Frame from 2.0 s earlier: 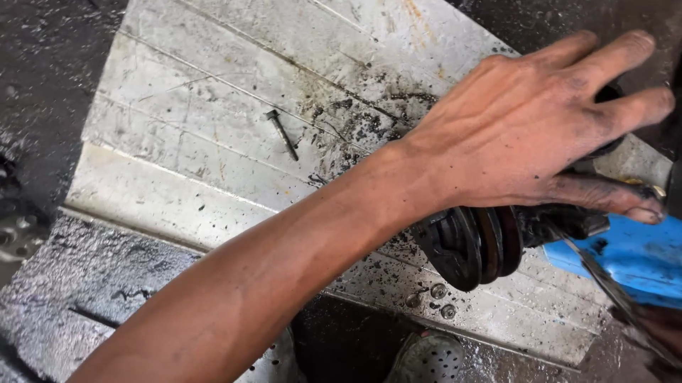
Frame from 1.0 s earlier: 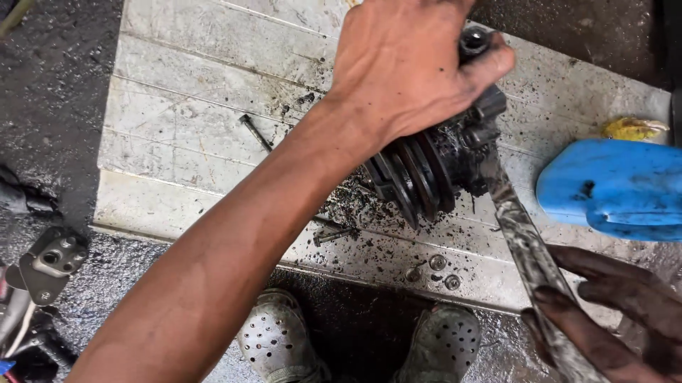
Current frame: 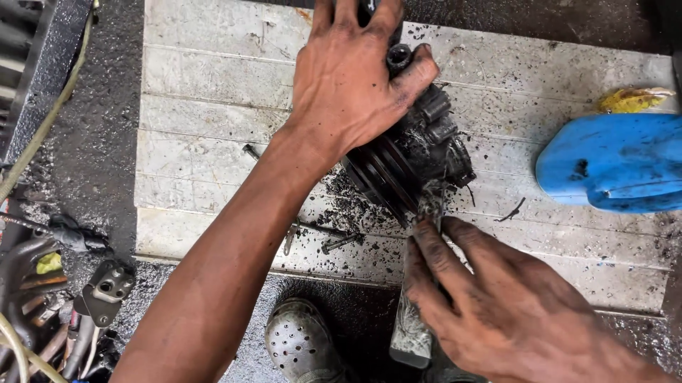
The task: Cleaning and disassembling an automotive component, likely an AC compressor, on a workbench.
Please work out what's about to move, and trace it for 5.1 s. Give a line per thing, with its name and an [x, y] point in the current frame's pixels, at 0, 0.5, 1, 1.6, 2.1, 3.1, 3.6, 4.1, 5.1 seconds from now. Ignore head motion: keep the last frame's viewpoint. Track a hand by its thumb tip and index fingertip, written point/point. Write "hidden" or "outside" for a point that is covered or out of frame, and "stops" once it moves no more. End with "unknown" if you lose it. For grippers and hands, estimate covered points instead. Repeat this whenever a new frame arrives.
greasy black pump housing with pulley: [407, 146] [402, 146] [400, 141] [398, 141] [394, 137] [404, 146] [392, 143] [394, 141] [401, 144]
grimy gray utility knife: [418, 277] [476, 276] [496, 269] [493, 262] [472, 244] [475, 258] [456, 243] [486, 253] [512, 277]
left hand: [424, 57]/[393, 4] [415, 60]/[385, 10] [419, 50]/outside [418, 34]/[379, 10] [411, 49]/[390, 16] [408, 43]/[376, 26] [395, 40]/[361, 29] [389, 45]/[356, 28] [385, 34]/[353, 23]
right hand: [453, 312]/[439, 267] [492, 310]/[469, 278] [504, 298]/[493, 282] [495, 271]/[481, 255] [493, 263]/[472, 249] [474, 279]/[483, 247] [473, 276]/[468, 254] [495, 274]/[487, 236] [505, 269]/[513, 252]

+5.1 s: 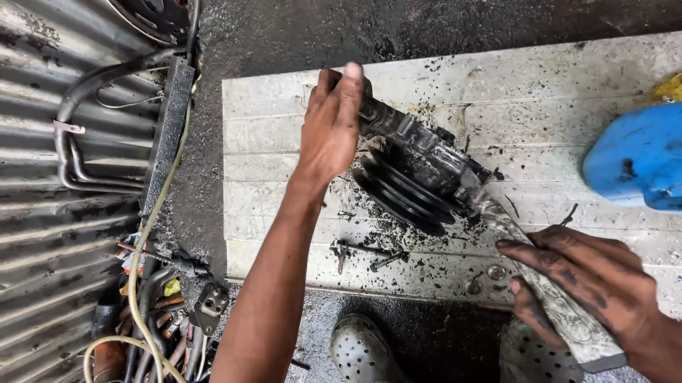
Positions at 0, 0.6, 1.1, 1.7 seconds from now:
grimy gray utility knife: [538, 271] [537, 273] [527, 277] [532, 292]
left hand: [360, 85]/[352, 75] [382, 92]/[349, 78] [373, 89]/[353, 83] [372, 89]/[352, 80]
right hand: [534, 265]/[531, 246] [545, 290]/[538, 265] [516, 284]/[512, 267] [517, 283]/[516, 260]

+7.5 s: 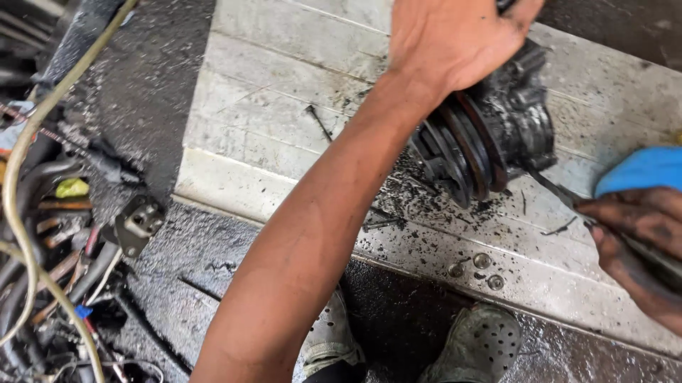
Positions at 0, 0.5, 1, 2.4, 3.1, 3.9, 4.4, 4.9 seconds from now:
greasy black pump housing with pulley: [485, 117] [482, 122] [480, 127] [476, 124] [487, 122] [427, 99] [437, 96] [404, 93]
grimy gray utility knife: [618, 234] [580, 278] [577, 282] [565, 256] [646, 246] [650, 239] [654, 227] [669, 182]
right hand: [591, 216]/[584, 199] [634, 251]/[598, 246] [572, 261]/[556, 233] [554, 268]/[540, 234] [600, 220]/[597, 208] [625, 231]/[606, 210] [633, 208]/[612, 187] [640, 186]/[619, 153]

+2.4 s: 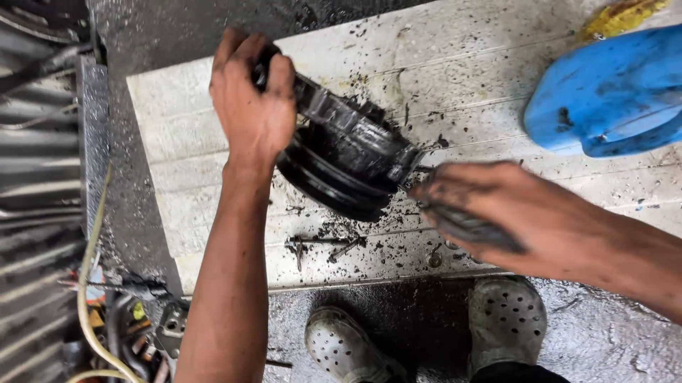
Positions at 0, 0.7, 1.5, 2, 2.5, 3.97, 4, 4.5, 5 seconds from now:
greasy black pump housing with pulley: [341, 144] [342, 141] [317, 132] [315, 131] [308, 132] [321, 119] [319, 121] [316, 127] [274, 115]
grimy gray utility knife: [464, 218] [513, 184] [557, 158] [519, 160] [516, 111] [470, 114] [476, 100] [464, 118] [526, 127]
left hand: [280, 60]/[261, 42] [280, 57]/[276, 55] [220, 50]/[244, 50] [238, 41]/[269, 50] [222, 34]/[205, 38] [288, 50]/[286, 42] [287, 51]/[285, 43] [318, 87]/[310, 48] [327, 149]/[333, 136]
right hand: [459, 233]/[434, 209] [462, 179]/[454, 170] [525, 165]/[505, 150] [491, 152]/[461, 144] [485, 132]/[461, 109] [444, 125]/[429, 118] [452, 125]/[437, 118] [467, 125]/[456, 104] [596, 140]/[575, 158]

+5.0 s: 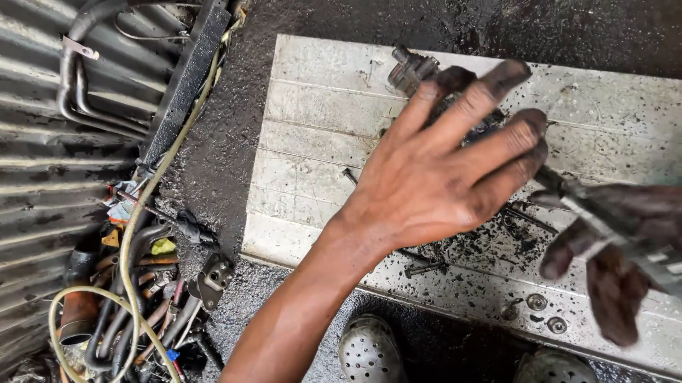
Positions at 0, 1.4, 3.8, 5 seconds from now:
greasy black pump housing with pulley: [453, 117] [472, 149] [460, 143] [463, 143]
grimy gray utility knife: [613, 226] [582, 172] [651, 100] [535, 139]
left hand: [511, 169]/[529, 160] [468, 103]/[448, 56] [454, 108]/[439, 63] [453, 107]/[439, 61]
right hand: outside/[652, 273] [592, 181]/[583, 146] [658, 108]/[608, 80] [580, 142]/[566, 115]

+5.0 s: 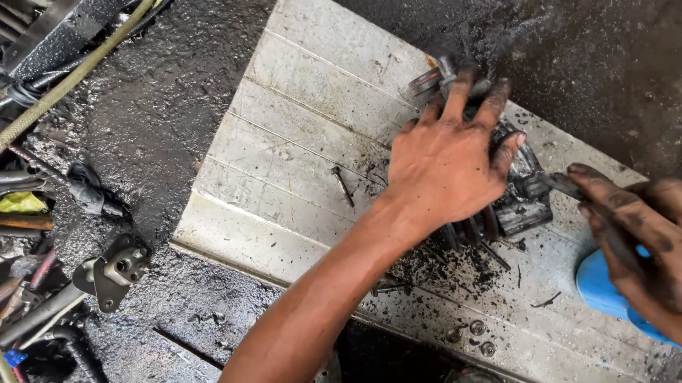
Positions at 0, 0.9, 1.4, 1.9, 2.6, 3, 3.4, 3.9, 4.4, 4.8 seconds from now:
greasy black pump housing with pulley: [496, 176] [490, 177] [487, 180] [488, 181] [479, 175] [488, 181] stops
grimy gray utility knife: [581, 194] [605, 211] [583, 211] [583, 218] [589, 212] [545, 190] [588, 160] [568, 153] [613, 134] [534, 199]
left hand: [513, 139]/[499, 85] [506, 145]/[491, 89] [506, 141]/[489, 84] [494, 137]/[477, 81] [489, 143]/[474, 86] [500, 138]/[484, 83] [493, 134]/[481, 79] [488, 133]/[477, 80] [491, 136]/[479, 83] [492, 138]/[483, 86]
right hand: [623, 207]/[629, 181] [588, 218]/[590, 189] [572, 200]/[559, 172] [561, 208]/[550, 186] [562, 208]/[555, 184] [599, 210]/[564, 180] [575, 205]/[541, 176] [585, 191]/[531, 170] [578, 204]/[530, 174] [567, 218]/[556, 190]

